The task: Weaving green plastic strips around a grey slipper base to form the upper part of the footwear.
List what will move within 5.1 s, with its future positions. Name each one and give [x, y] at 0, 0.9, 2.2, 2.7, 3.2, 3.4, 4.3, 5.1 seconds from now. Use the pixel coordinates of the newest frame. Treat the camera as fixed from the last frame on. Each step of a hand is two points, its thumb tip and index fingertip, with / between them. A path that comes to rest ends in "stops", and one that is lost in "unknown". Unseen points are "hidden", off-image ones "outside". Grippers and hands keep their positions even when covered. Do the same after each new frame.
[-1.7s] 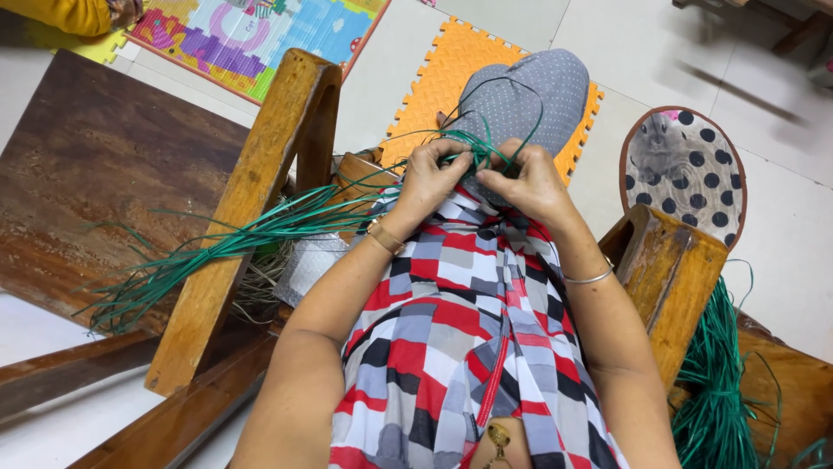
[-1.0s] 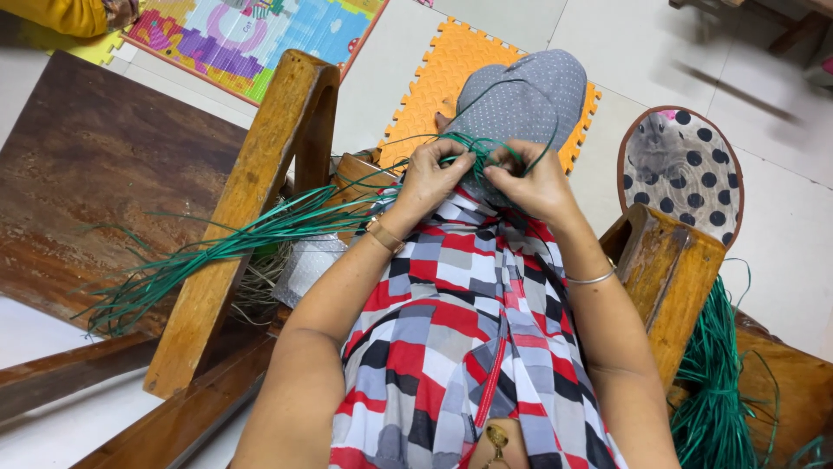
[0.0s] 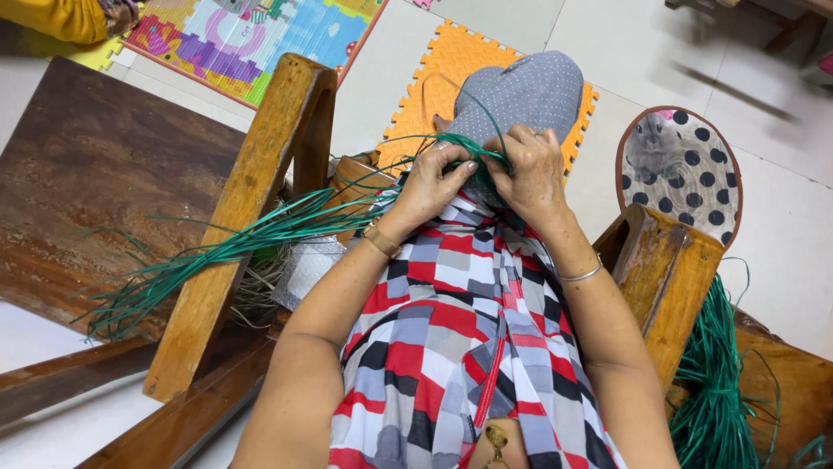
right hand: [486, 156]/[488, 153] [477, 161]/[479, 152] [484, 173]/[492, 169] [474, 178]/[481, 177] [488, 153]/[490, 147] [489, 156]/[490, 149] [487, 154]/[492, 149] [486, 171]/[501, 170]

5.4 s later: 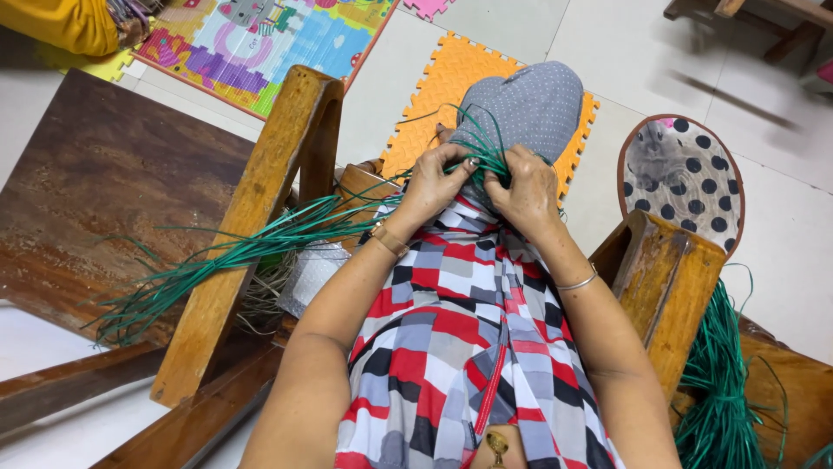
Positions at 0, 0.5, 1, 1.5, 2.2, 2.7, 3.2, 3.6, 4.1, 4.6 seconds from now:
partly woven bunch of green plastic strips: [484, 163] [468, 165] [489, 162] [490, 170] [490, 170] [480, 178] [471, 174] [474, 175] [479, 176] [465, 185]
left hand: [474, 165]/[476, 161] [464, 172]/[473, 165] [474, 176]/[476, 173] [480, 179]/[476, 179] [480, 175]/[475, 176] [473, 160]/[466, 171] [469, 147]/[463, 153] [471, 152]/[466, 148] [468, 149]/[468, 143] [486, 168]/[472, 145]
right hand: [490, 177]/[504, 178] [478, 191]/[483, 183] [498, 161]/[499, 152] [531, 162]/[541, 130] [489, 199]/[498, 170] [494, 196]/[497, 192] [502, 183]/[496, 179] [467, 194]/[492, 159] [480, 191]/[493, 163] [484, 187]/[477, 189]

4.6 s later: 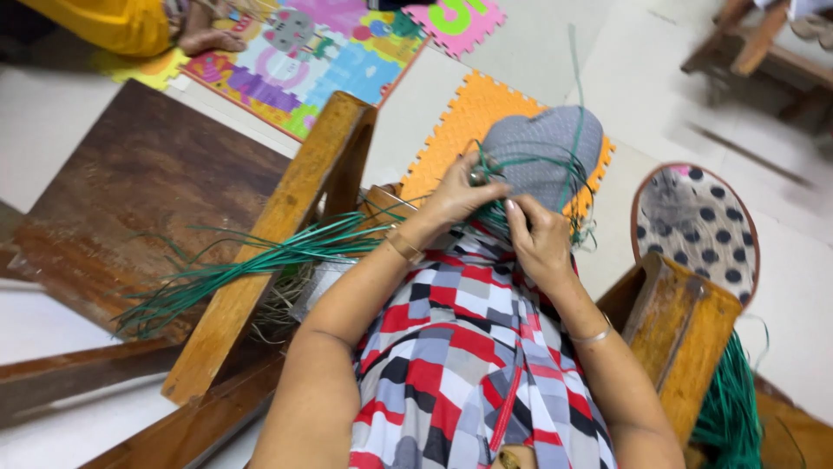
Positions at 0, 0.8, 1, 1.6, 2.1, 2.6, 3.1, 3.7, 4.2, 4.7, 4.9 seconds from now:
partly woven bunch of green plastic strips: [495, 203] [493, 193] [507, 191] [516, 196] [501, 196] [516, 200] stops
single green plastic strip: hidden hidden hidden hidden hidden hidden hidden [409, 218] [686, 157] [618, 131] [592, 122]
left hand: [512, 191]/[500, 168] [406, 36]/[405, 5] unknown
right hand: [510, 208]/[503, 209] [515, 214]/[527, 221] [526, 214]/[536, 222] [541, 228]/[541, 244] [518, 234]/[532, 235] [542, 214]/[547, 207] [477, 209]/[470, 201] [433, 227]/[429, 221] [786, 126]/[784, 123] [789, 122]/[791, 128] [581, 162]/[575, 167]

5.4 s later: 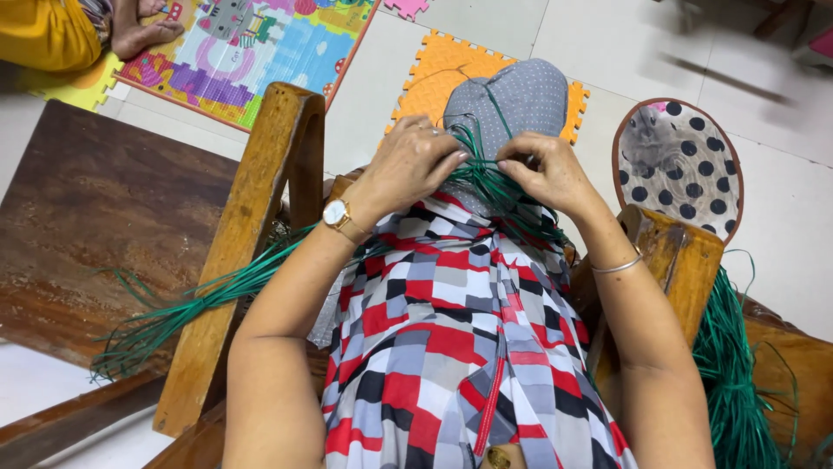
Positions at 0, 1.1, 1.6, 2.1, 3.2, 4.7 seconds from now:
partly woven bunch of green plastic strips: [479, 171] [448, 192] [449, 191] [463, 184] [441, 171] [456, 175]
single green plastic strip: [505, 130] [495, 154] [492, 154] [507, 149] [486, 142] [484, 152]
left hand: [462, 159]/[450, 162] [436, 197]/[437, 203] [438, 205]/[436, 206] [449, 195]/[447, 194] [447, 196]/[445, 193] [453, 191]/[450, 192]
right hand: [504, 165]/[498, 161] [465, 190]/[462, 187] [465, 191]/[462, 188] [477, 180]/[477, 178] [448, 189]/[449, 182] [467, 200]/[470, 197]

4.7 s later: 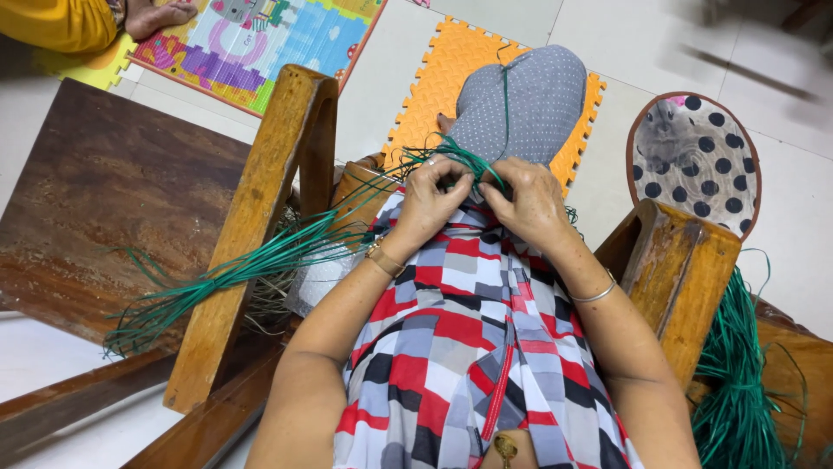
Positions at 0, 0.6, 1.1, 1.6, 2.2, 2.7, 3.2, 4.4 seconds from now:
right hand: [484, 190]/[488, 187] [481, 172]/[483, 161] [476, 179]/[481, 170] [479, 183]/[483, 185] [488, 195]/[491, 190] [487, 192]/[494, 191] [485, 189]/[488, 187] [479, 174]/[482, 169]

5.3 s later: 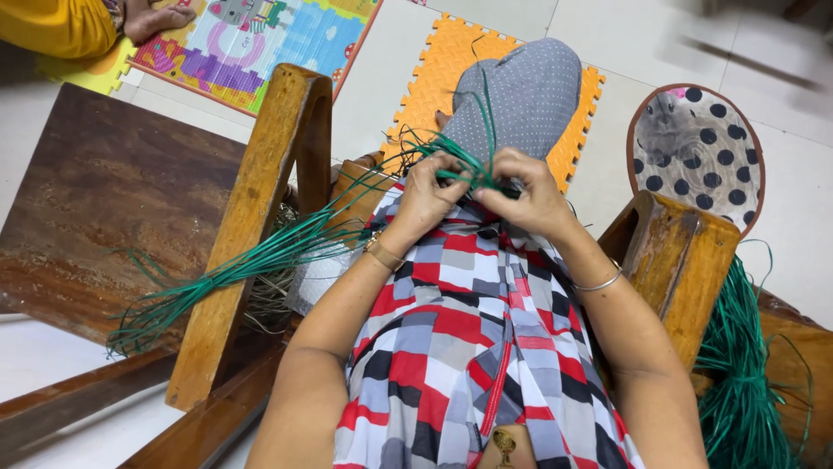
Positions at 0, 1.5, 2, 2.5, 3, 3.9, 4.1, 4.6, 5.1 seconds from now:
partly woven bunch of green plastic strips: [474, 173] [465, 155] [467, 164] [470, 172] [477, 170] [473, 157] [470, 163] [479, 170] [481, 176]
right hand: [481, 194]/[490, 191] [467, 158]/[472, 155] [485, 190]/[491, 184] [479, 200]/[483, 199] [487, 187]/[507, 184] [485, 162]/[488, 153] [486, 171]/[496, 165] [615, 119]/[614, 124] [649, 169]/[739, 97]

